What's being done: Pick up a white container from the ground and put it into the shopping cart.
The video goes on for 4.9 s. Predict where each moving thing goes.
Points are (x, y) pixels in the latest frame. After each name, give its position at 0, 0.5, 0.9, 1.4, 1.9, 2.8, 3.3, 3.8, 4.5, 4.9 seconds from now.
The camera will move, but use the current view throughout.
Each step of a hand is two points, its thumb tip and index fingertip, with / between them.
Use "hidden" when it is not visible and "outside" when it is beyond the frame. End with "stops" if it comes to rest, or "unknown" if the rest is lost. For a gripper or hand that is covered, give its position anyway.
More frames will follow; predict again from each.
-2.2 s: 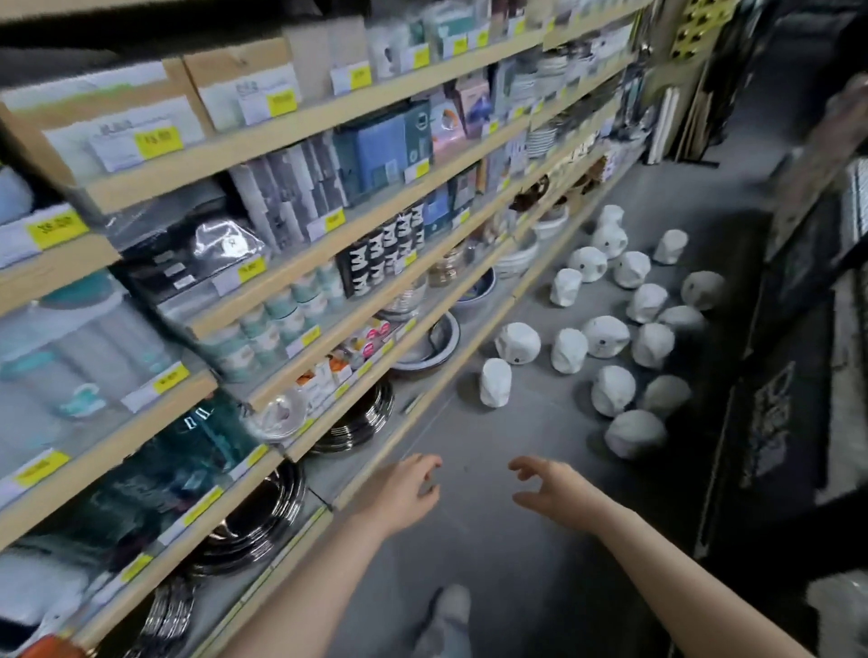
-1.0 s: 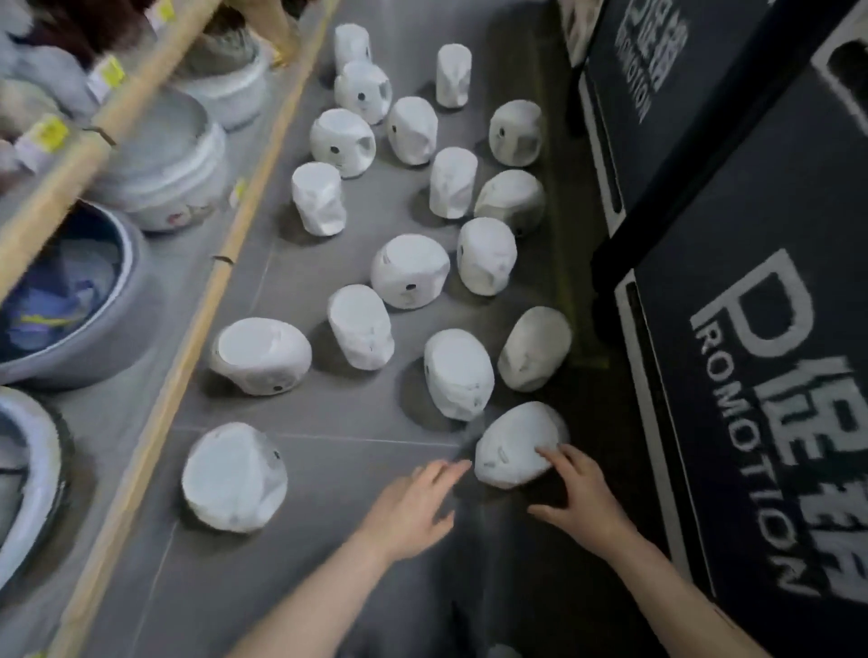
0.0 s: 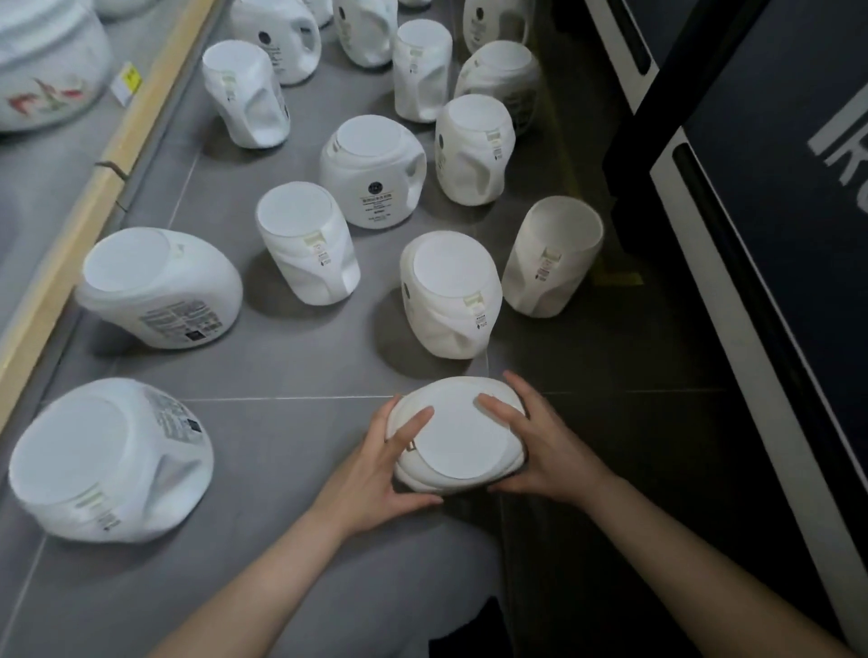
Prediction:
white plastic detergent container: (457, 434) (426, 373) hidden hidden hidden hidden hidden hidden hidden hidden
left hand: (445, 498)/(432, 404) (375, 440)/(372, 278) unknown
right hand: (485, 483)/(477, 392) (468, 438)/(453, 271) unknown

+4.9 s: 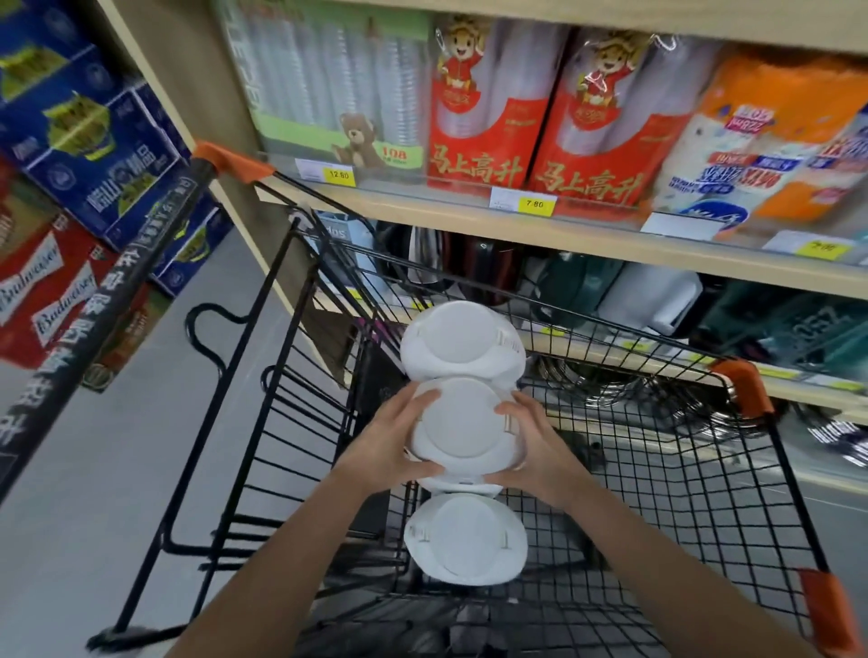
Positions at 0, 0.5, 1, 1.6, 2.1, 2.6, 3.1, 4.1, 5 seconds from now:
left hand: (439, 466)/(437, 388) (576, 462)/(569, 388) outside outside outside outside outside outside outside
right hand: (484, 478)/(489, 409) (658, 537)/(649, 446) outside outside outside outside outside outside outside

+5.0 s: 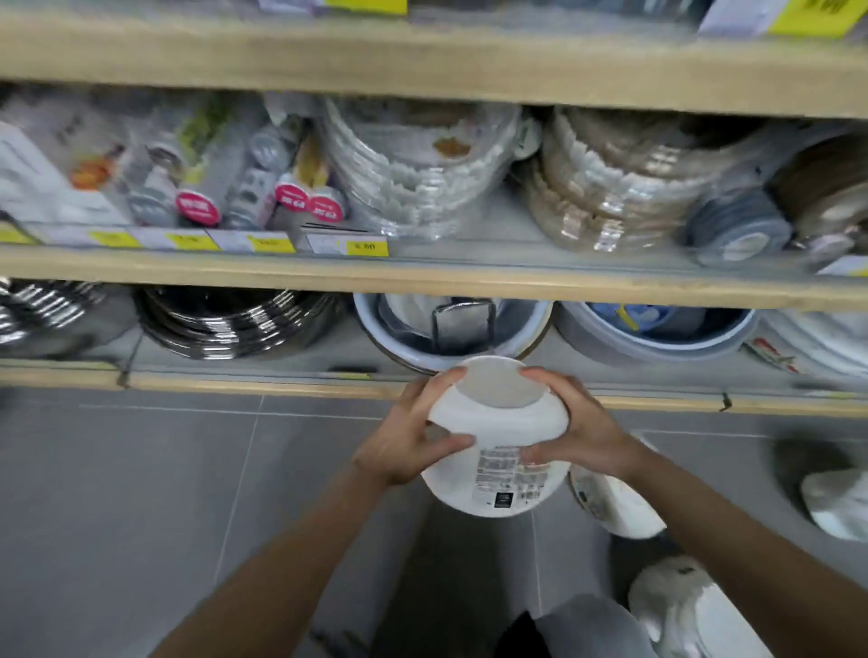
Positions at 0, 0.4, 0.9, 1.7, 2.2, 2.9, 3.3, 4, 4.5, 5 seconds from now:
white plastic detergent container: (495, 437) (468, 350) hidden hidden hidden hidden hidden hidden hidden hidden
left hand: (473, 434)/(463, 369) (313, 54)/(318, 53) unknown
right hand: (522, 458)/(521, 371) (524, 200)/outside unknown

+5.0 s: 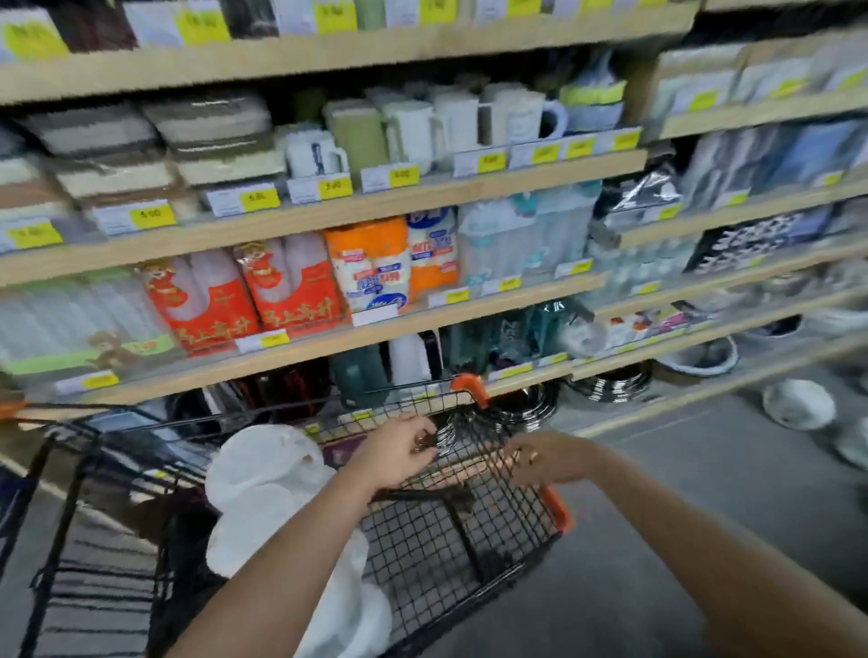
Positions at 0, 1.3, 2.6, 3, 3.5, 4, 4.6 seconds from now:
white plastic detergent container: (799, 403) (799, 403) (799, 403) (798, 400) (801, 398) outside outside
left hand: (437, 448)/(437, 429) (866, 301)/(862, 296) (831, 357)/(829, 345) (795, 405)/(803, 378) (797, 405)/(802, 378) outside outside
right hand: (506, 473)/(505, 453) outside outside (813, 410)/(813, 386) (818, 404)/(817, 381) outside outside

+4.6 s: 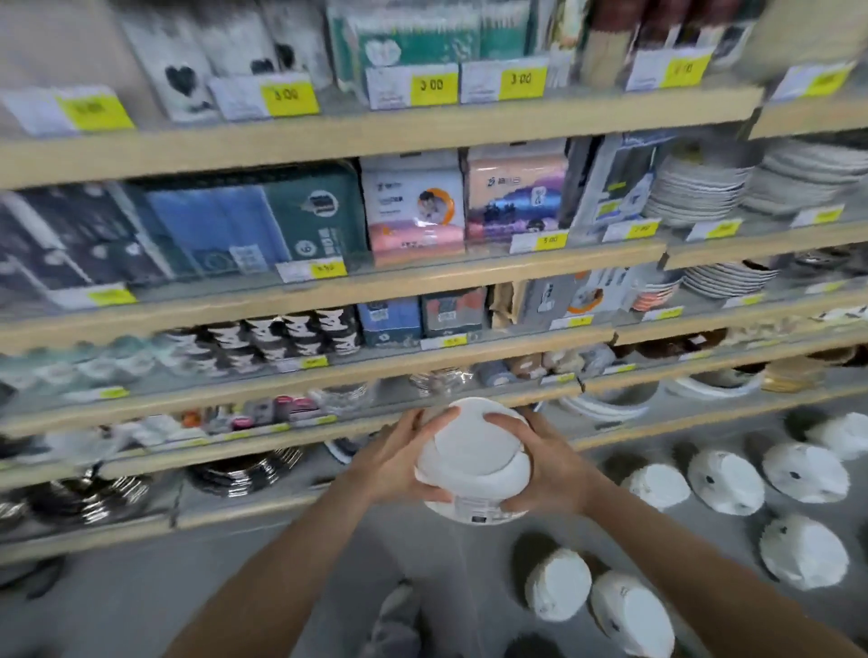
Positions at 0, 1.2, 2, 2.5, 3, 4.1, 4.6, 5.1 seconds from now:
white plastic detergent container: (473, 460) outside outside outside outside outside outside hidden
left hand: (449, 496)/(452, 404) outside outside outside outside outside outside outside/(11, 620)
right hand: (501, 506)/(488, 413) outside outside outside outside outside outside outside

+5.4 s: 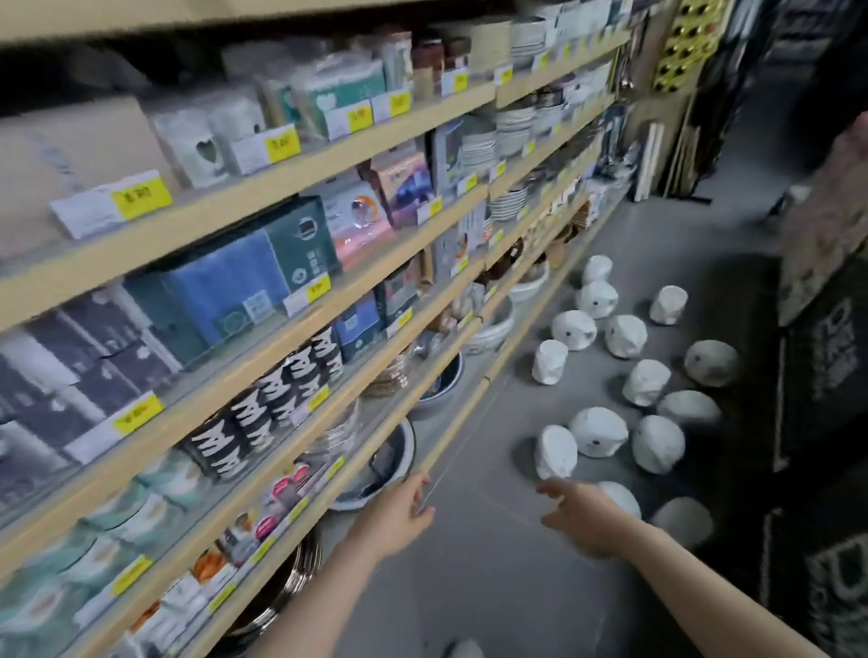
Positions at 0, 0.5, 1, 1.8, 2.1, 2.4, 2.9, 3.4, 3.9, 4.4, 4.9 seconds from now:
white plastic detergent container: (598, 431) (598, 431) (598, 431) (596, 424) (593, 414) (603, 364) (600, 258) (547, 278) (435, 429) outside hidden
left hand: (434, 504)/(429, 482) (527, 357)/(522, 342) (596, 340)/(593, 322) (583, 428)/(597, 405) (583, 419)/(594, 396) (589, 372)/(603, 344) (589, 268)/(599, 228) (556, 293)/(534, 245) (461, 463)/(391, 402) outside unknown
right hand: (539, 517)/(533, 487) (610, 396)/(618, 377) (642, 373)/(645, 350) (595, 435)/(608, 410) (590, 422)/(604, 398) (602, 373)/(614, 344) (611, 262)/(614, 224) (574, 280)/(545, 236) (478, 431)/(407, 377) outside unknown

